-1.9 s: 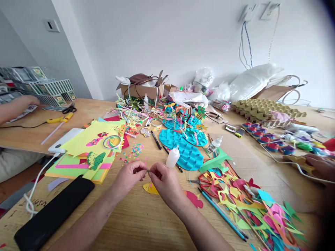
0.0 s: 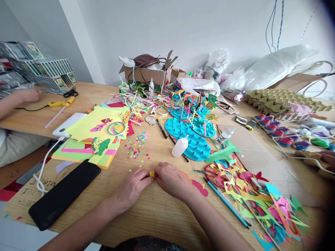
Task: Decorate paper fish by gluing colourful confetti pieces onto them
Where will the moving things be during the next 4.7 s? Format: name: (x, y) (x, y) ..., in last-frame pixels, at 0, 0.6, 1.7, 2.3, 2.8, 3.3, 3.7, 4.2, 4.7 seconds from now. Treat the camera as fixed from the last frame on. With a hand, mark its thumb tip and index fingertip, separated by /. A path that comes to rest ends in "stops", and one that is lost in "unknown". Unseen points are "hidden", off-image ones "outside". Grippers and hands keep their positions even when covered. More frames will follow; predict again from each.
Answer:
yellow paper fish: (152, 174) (153, 174) (152, 173) (159, 176) stops
left hand: (150, 183)/(157, 180) (151, 182)/(157, 180) (149, 180)/(153, 180) (135, 168)/(145, 167) (126, 151)/(132, 150) (131, 151)/(132, 155) stops
right hand: (159, 175)/(158, 179) (159, 175)/(158, 177) (158, 174)/(157, 178) (174, 172)/(170, 176) (178, 182)/(171, 183) (179, 181)/(173, 183) stops

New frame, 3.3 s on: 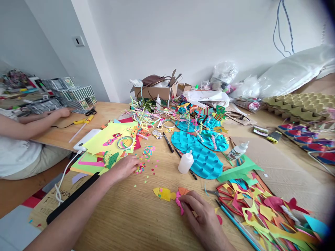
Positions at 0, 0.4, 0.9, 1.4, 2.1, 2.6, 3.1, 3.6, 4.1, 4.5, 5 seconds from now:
left hand: (137, 165)/(138, 169) (138, 165)/(139, 168) (137, 164)/(138, 167) (139, 166)/(137, 169) (138, 163)/(139, 167) (137, 163)/(139, 165) (142, 163)/(142, 165) (138, 160)/(139, 163) (137, 162)/(139, 167) (131, 169)/(138, 170) (132, 177)/(146, 171)

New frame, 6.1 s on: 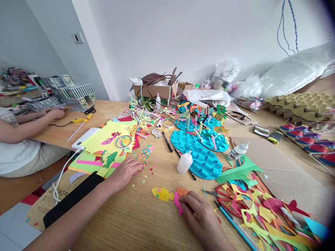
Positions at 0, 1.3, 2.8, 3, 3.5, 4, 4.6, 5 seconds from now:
blue confetti piece: hidden hidden hidden hidden (151, 172) (157, 180) (159, 184) hidden
left hand: (134, 168)/(144, 167) (142, 166)/(143, 170) (142, 166)/(143, 170) (141, 165)/(142, 170) (149, 174)/(148, 177) (156, 179)/(156, 182) (154, 182)/(154, 186) (148, 193)/(153, 196)
right hand: (183, 202)/(179, 207) (183, 202)/(179, 208) (182, 202)/(178, 208) (182, 202)/(178, 208) (175, 198)/(171, 202) (161, 183)/(160, 186) (163, 186)/(161, 189) (165, 190)/(164, 193)

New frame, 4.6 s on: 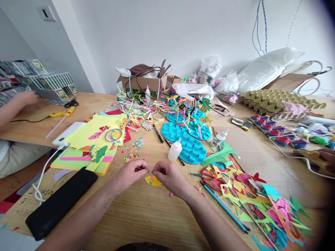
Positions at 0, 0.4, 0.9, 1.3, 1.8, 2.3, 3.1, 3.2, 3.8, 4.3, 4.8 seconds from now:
left hand: (147, 170)/(147, 174) (142, 182)/(147, 183) (141, 182)/(148, 183) (141, 182)/(147, 183) (141, 182)/(148, 183) stops

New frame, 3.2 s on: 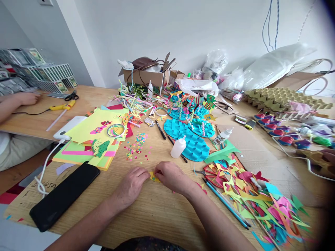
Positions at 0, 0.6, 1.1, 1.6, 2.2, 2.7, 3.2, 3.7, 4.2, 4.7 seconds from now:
light green confetti piece: hidden hidden hidden hidden hidden hidden hidden hidden (132, 152) (152, 165)
left hand: (143, 177)/(151, 178) (143, 177)/(151, 178) (142, 176)/(151, 178) (142, 176)/(151, 178) (142, 177)/(151, 178) (124, 154)/(128, 156) (129, 153)/(130, 156) (129, 151)/(128, 156) (132, 151)/(131, 153) (154, 165)/(151, 168)
right hand: (159, 173)/(157, 177) (159, 173)/(157, 177) (160, 173)/(157, 177) (159, 174)/(156, 178) (165, 177)/(161, 179) (173, 178)/(170, 182) (175, 177)/(173, 181) (175, 178)/(172, 181) (172, 179)/(170, 183) (156, 168)/(153, 170)

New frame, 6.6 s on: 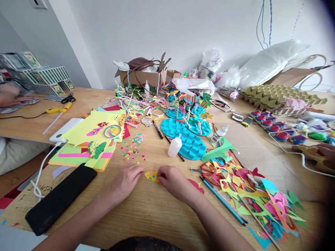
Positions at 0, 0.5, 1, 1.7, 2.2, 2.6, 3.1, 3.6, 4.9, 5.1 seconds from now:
left hand: (140, 173)/(145, 174) (140, 176)/(148, 176) (139, 176)/(148, 176) (139, 176)/(148, 176) (139, 176)/(147, 176) (139, 176)/(148, 176) (139, 175)/(148, 176) (139, 176)/(148, 176) (130, 156)/(133, 159) (132, 156)/(133, 159)
right hand: (162, 176)/(158, 180) (159, 177)/(157, 180) (158, 176)/(157, 179) (160, 175)/(158, 178) (159, 177)/(156, 181) (158, 177)/(155, 181) (158, 177)/(155, 180) (159, 177)/(156, 180) (173, 182)/(168, 184) (175, 180)/(170, 184)

